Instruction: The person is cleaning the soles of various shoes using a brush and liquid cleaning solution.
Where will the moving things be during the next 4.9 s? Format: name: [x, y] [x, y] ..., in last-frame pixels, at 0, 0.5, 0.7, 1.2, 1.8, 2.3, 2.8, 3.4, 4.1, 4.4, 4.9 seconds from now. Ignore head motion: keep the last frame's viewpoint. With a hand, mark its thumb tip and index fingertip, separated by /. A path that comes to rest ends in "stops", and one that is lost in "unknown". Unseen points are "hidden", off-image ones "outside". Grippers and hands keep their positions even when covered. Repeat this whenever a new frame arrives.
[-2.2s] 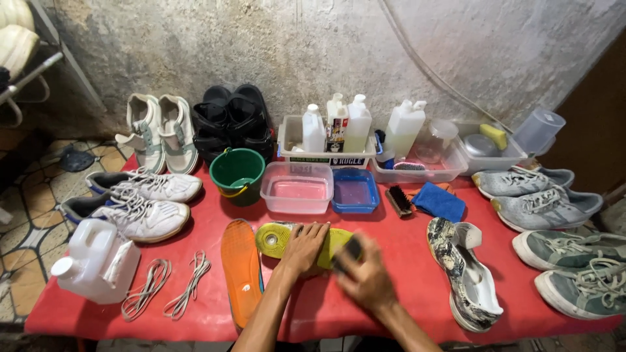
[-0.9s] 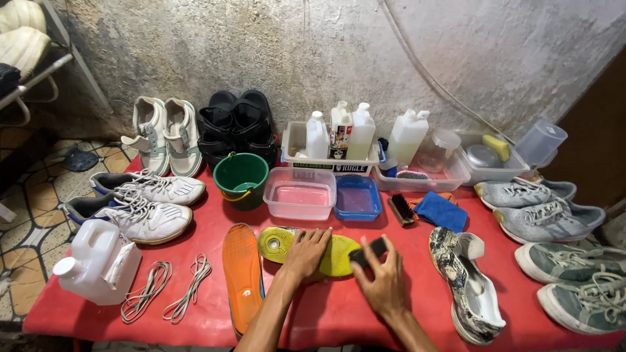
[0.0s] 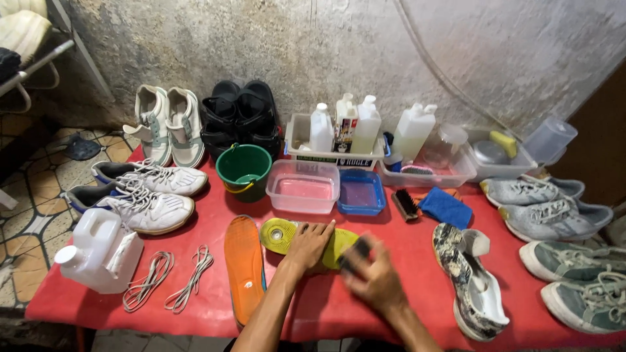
black scrubbing brush: [354, 254] [351, 257] [376, 240] [359, 262] [353, 260] [371, 240] [350, 261] [349, 268] [363, 245] [361, 250] [364, 258]
left hand: [319, 241]/[333, 221] [318, 242]/[333, 221] [319, 242]/[333, 221] [320, 244]/[333, 224] [327, 270]/[332, 226] [331, 277]/[332, 226] [329, 267]/[332, 226] [329, 267]/[332, 226] [330, 274]/[331, 225] [328, 268]/[331, 226] [329, 274]/[331, 224]
right hand: [346, 273]/[346, 250] [341, 276]/[343, 252] [361, 249]/[370, 225] [349, 281]/[348, 257] [342, 283]/[341, 254] [358, 252]/[364, 228] [340, 281]/[339, 256] [340, 292]/[335, 263] [351, 259]/[358, 237] [352, 267]/[354, 246] [353, 275]/[358, 250]

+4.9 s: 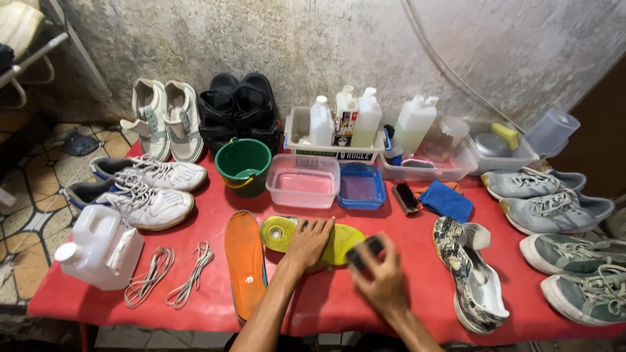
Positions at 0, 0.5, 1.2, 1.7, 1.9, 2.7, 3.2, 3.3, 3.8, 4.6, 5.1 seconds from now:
black scrubbing brush: [365, 252] [378, 245] [376, 237] [380, 235] [367, 244] [378, 236] [371, 241] [374, 242] [374, 241] [372, 241] [361, 246]
right hand: [354, 268]/[359, 244] [364, 261]/[372, 240] [362, 251]/[373, 232] [365, 247]/[373, 230] [357, 257]/[364, 237] [362, 246]/[372, 230] [355, 259]/[364, 238] [356, 257]/[367, 237] [355, 258]/[369, 237] [357, 258]/[367, 238] [350, 268]/[353, 247]

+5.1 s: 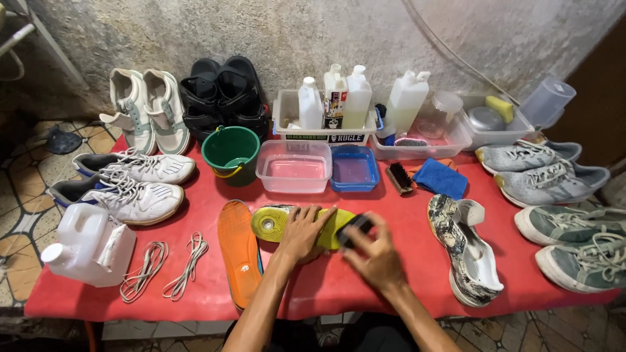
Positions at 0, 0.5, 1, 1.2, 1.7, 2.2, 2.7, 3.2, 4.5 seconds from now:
black scrubbing brush: [354, 230] [353, 244] [360, 245] [369, 234] [374, 230] [368, 238] [369, 234] [369, 229] [355, 227]
shoe with yellow sole: [304, 227] [306, 228] [307, 227] [307, 227] [306, 223] [302, 230] [301, 229] [301, 236] [298, 240]
left hand: [328, 250]/[334, 206] [327, 252]/[333, 206] [327, 253]/[334, 205] [325, 251]/[335, 205] [328, 258]/[336, 202] [330, 261]/[326, 215] [330, 258]/[326, 213] [339, 270]/[329, 213] [338, 265]/[328, 217]
right hand: [344, 252]/[347, 231] [344, 267]/[348, 244] [349, 269]/[354, 244] [355, 254]/[362, 233] [356, 245]/[369, 223] [353, 250]/[364, 230] [355, 245]/[366, 228] [354, 246]/[366, 228] [346, 246]/[350, 225]

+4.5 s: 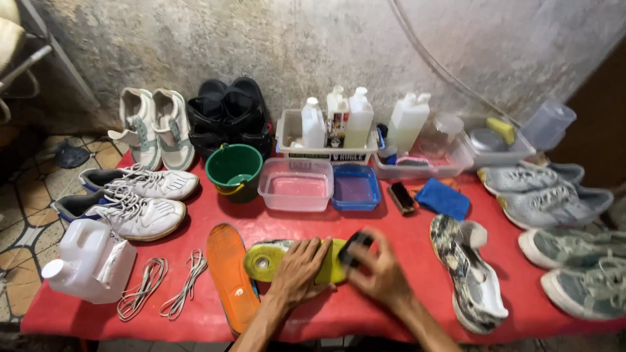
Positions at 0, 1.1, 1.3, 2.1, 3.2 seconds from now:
black scrubbing brush: [355, 249] [381, 250] stops
blue cloth: [442, 198] [442, 198] [442, 198] [442, 182] [353, 253]
left hand: [338, 287]/[328, 238] [338, 288]/[329, 235] [338, 288]/[329, 234] [337, 288]/[328, 233] [326, 295]/[324, 228]
right hand: [346, 268]/[350, 246] [367, 268]/[389, 249] [395, 230]/[402, 232] [445, 186]/[449, 191] [343, 266]/[336, 236]

